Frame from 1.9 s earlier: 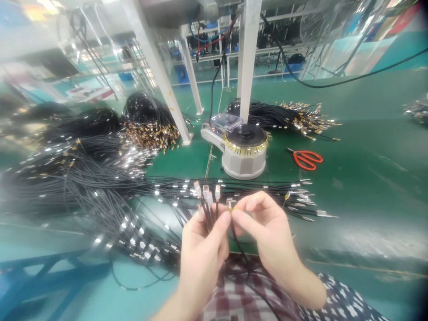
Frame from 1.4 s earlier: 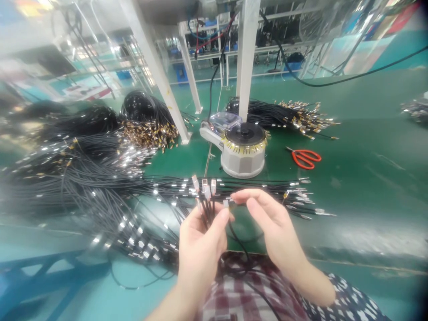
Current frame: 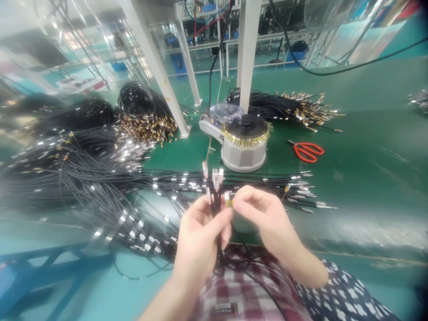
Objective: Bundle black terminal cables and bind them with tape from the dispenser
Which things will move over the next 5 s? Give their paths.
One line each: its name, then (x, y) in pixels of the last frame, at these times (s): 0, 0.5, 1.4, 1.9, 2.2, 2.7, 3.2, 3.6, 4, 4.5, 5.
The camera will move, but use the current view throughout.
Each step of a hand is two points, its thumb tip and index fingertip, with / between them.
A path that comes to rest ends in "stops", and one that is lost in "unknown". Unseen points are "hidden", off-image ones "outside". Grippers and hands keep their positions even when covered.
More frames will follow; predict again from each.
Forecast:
bunch of black terminal cables: (216, 205) (215, 206) (216, 208) (213, 205) (217, 209) (215, 213) (218, 216) (219, 221) (223, 214) (211, 207) (221, 211)
left hand: (235, 207)/(226, 203) (235, 206)/(225, 204) (234, 208)/(227, 204) (225, 200)/(228, 203) (234, 211)/(231, 208) (229, 210)/(230, 213) (238, 215)/(229, 219) (241, 218)/(233, 222) (235, 209)/(240, 213) (227, 201)/(229, 202) (240, 207)/(231, 214)
right hand: (233, 204)/(239, 212) (231, 205)/(238, 210) (230, 202)/(237, 209) (230, 202)/(237, 212) (230, 205)/(235, 213) (228, 206)/(230, 216) (235, 205)/(239, 216) (234, 213)/(238, 221) (294, 171)/(279, 181) (248, 200)/(251, 211) (262, 222)/(253, 224)

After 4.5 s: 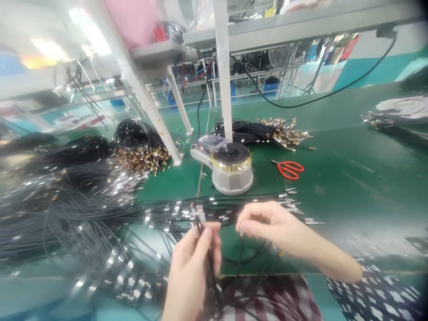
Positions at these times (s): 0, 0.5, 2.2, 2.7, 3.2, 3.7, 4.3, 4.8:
bunch of black terminal cables: (202, 236) (212, 240) (210, 232) (211, 237) (212, 241) stops
yellow tape piece: hidden hidden hidden (226, 217) (223, 226) stops
left hand: (217, 229)/(220, 229) (229, 234)/(223, 242) (226, 228)/(222, 239) (228, 233)/(221, 225) (229, 236)/(224, 227) (228, 237)/(224, 228) (228, 236)/(224, 227) (220, 234)/(220, 228)
right hand: (235, 226)/(239, 237) (256, 247)/(248, 250) (251, 149)/(251, 144) (228, 226)/(234, 232) (225, 226)/(232, 236) (225, 225)/(231, 233) stops

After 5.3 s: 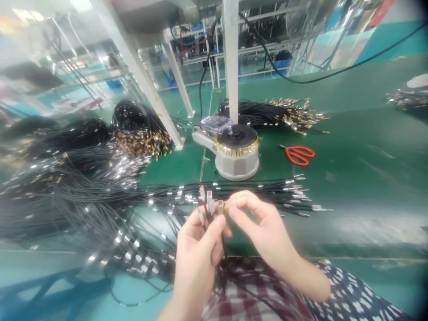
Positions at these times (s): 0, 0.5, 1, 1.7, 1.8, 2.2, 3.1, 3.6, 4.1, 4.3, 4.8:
bunch of black terminal cables: (210, 224) (212, 223) (214, 225) (221, 221) (223, 223) (205, 220) (206, 227) (209, 225) stops
yellow tape piece: hidden hidden hidden (243, 180) (251, 175) (235, 196) (227, 216) (225, 218) stops
left hand: (224, 215)/(222, 212) (225, 218)/(225, 222) (232, 220)/(227, 216) (229, 215)/(233, 219) (228, 213)/(234, 218) (216, 210)/(221, 214) (227, 221)/(220, 212) (230, 222)/(223, 213) (230, 223)/(222, 215) (223, 216)/(222, 216) (229, 226)/(221, 228)
right hand: (230, 210)/(230, 218) (226, 211)/(231, 223) (228, 215)/(232, 224) (257, 195)/(246, 199) (262, 193)/(252, 189) (236, 208)/(243, 219) (231, 215)/(242, 211) stops

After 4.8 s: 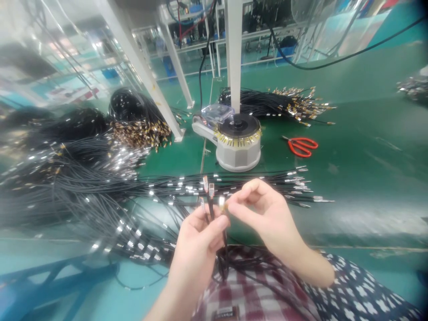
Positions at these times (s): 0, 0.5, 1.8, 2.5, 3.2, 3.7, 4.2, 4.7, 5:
bunch of black terminal cables: (211, 213) (216, 215) (224, 217) (213, 213) (215, 212) (213, 213) (208, 217) stops
yellow tape piece: hidden hidden hidden hidden hidden (257, 131) (227, 201) (225, 206) (225, 207)
left hand: (230, 215)/(222, 218) (228, 211)/(229, 213) (231, 209)/(238, 217) (232, 206)/(229, 216) (232, 206)/(230, 217) (230, 206)/(228, 216) (227, 207)/(223, 202) stops
right hand: (229, 206)/(244, 202) (227, 203)/(248, 199) (235, 188)/(234, 191) (256, 142)/(255, 146) (264, 122)/(264, 123) (260, 128)/(263, 124) (228, 201)/(235, 208) (225, 204)/(235, 213) (227, 204)/(234, 214)

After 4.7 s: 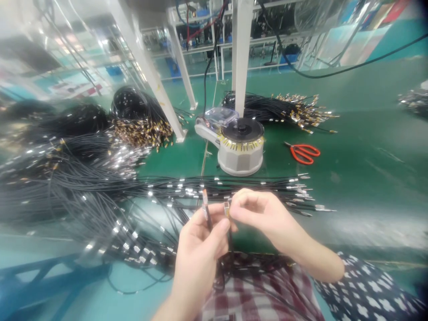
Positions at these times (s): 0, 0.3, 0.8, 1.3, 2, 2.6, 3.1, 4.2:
bunch of black terminal cables: (211, 226) (211, 225) (215, 227) (212, 226) (214, 227) (217, 230) (225, 226) (217, 233)
yellow tape piece: hidden hidden hidden hidden hidden hidden (232, 183) (223, 192)
left hand: (228, 217)/(226, 209) (230, 216)/(227, 209) (231, 218)/(225, 219) (231, 220)/(221, 228) (230, 219)/(229, 230) (237, 227)/(232, 237) (230, 214)/(241, 213) (234, 222)/(230, 228)
right hand: (228, 210)/(237, 219) (230, 210)/(236, 220) (228, 214)/(236, 225) (231, 207)/(226, 211) (228, 214)/(235, 224) (230, 220)/(234, 229) (235, 195)/(235, 203) (235, 205)/(228, 201)

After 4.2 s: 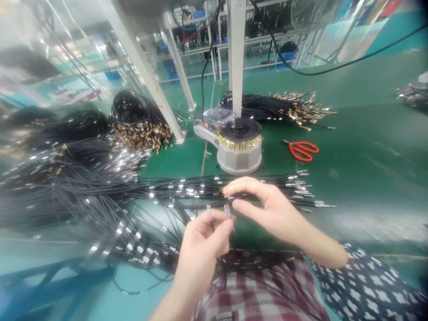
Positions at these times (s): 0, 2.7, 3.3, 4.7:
bunch of black terminal cables: (217, 231) (234, 259) (236, 269) (218, 239)
red-handled scissors: (301, 150) (320, 257) (323, 262) (293, 152)
left hand: (233, 219)/(230, 225) (243, 249)/(254, 254) (246, 255)/(259, 260) (222, 226)/(224, 231)
right hand: (234, 203)/(227, 199) (309, 258)/(309, 250) (312, 266)/(318, 256) (293, 153)/(290, 151)

